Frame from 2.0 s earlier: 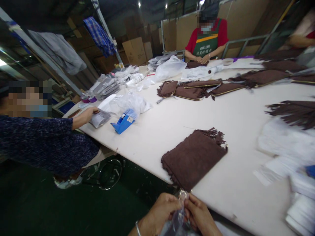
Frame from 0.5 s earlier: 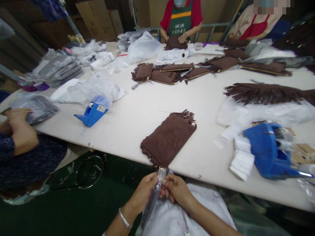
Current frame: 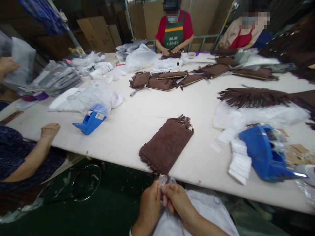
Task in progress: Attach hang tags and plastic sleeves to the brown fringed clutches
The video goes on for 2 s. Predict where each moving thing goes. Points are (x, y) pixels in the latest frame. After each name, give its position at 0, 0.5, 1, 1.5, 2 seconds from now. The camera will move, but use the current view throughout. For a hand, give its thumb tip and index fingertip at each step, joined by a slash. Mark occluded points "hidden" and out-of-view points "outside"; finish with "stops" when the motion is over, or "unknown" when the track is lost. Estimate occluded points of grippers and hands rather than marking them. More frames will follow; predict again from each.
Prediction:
long clear plastic sleeve: (162, 193) (159, 206) (160, 204) (159, 205) (156, 202)
left hand: (163, 186)/(165, 189) (164, 184)/(166, 190) (163, 184)/(164, 187) (165, 185)/(165, 187) (162, 184)/(163, 183)
right hand: (161, 184)/(161, 194) (166, 192)/(162, 188) (177, 177)/(179, 183) (165, 186)/(168, 191) (164, 185)/(166, 188)

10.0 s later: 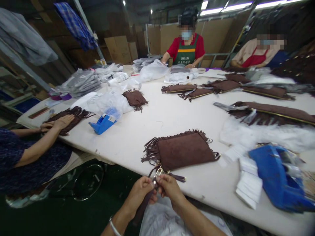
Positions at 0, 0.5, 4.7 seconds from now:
brown fringed clutch: (182, 150) (184, 149) (185, 143)
left hand: (155, 181)/(153, 183) (158, 169)/(158, 168) (177, 159)/(173, 159)
right hand: (157, 176)/(157, 182) (177, 175)/(176, 176) (169, 171)/(169, 165)

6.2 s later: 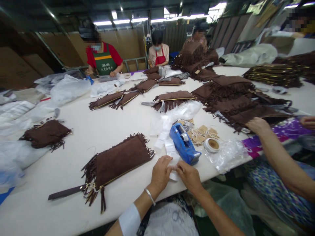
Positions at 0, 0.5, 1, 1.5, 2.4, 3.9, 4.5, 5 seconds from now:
small clear plastic sleeve: (173, 170) (182, 165) (144, 189) outside outside (86, 228) (93, 218) (90, 208)
left hand: (171, 167)/(173, 160) (173, 166)/(176, 157) (138, 190)/(140, 183) outside outside (86, 229)/(89, 234) (91, 209)/(96, 214) (91, 202)/(93, 206)
right hand: (177, 167)/(179, 170) (189, 172)/(188, 172) (147, 186)/(152, 193) (100, 230)/(103, 234) (83, 211)/(93, 210) (81, 211)/(97, 206) (98, 199)/(103, 201) (94, 194)/(95, 197)

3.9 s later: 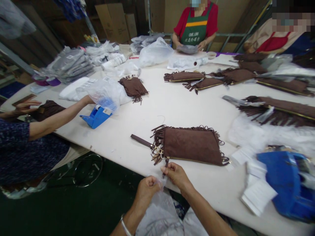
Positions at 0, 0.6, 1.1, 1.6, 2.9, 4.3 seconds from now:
brown fringed clutch: (190, 145) (190, 145) (190, 145) (183, 152) stops
small clear plastic sleeve: (160, 182) (166, 178) (164, 169) (157, 183) (163, 184) (162, 189)
left hand: (163, 184)/(160, 187) (168, 172)/(167, 177) (166, 165)/(165, 168) (158, 181)/(158, 186) (162, 177)/(164, 180) (162, 177)/(161, 181)
right hand: (162, 167)/(169, 172) (173, 167)/(171, 170) (172, 161)/(168, 163) (169, 180)/(161, 173) (168, 175)/(168, 184) (166, 177)/(165, 183)

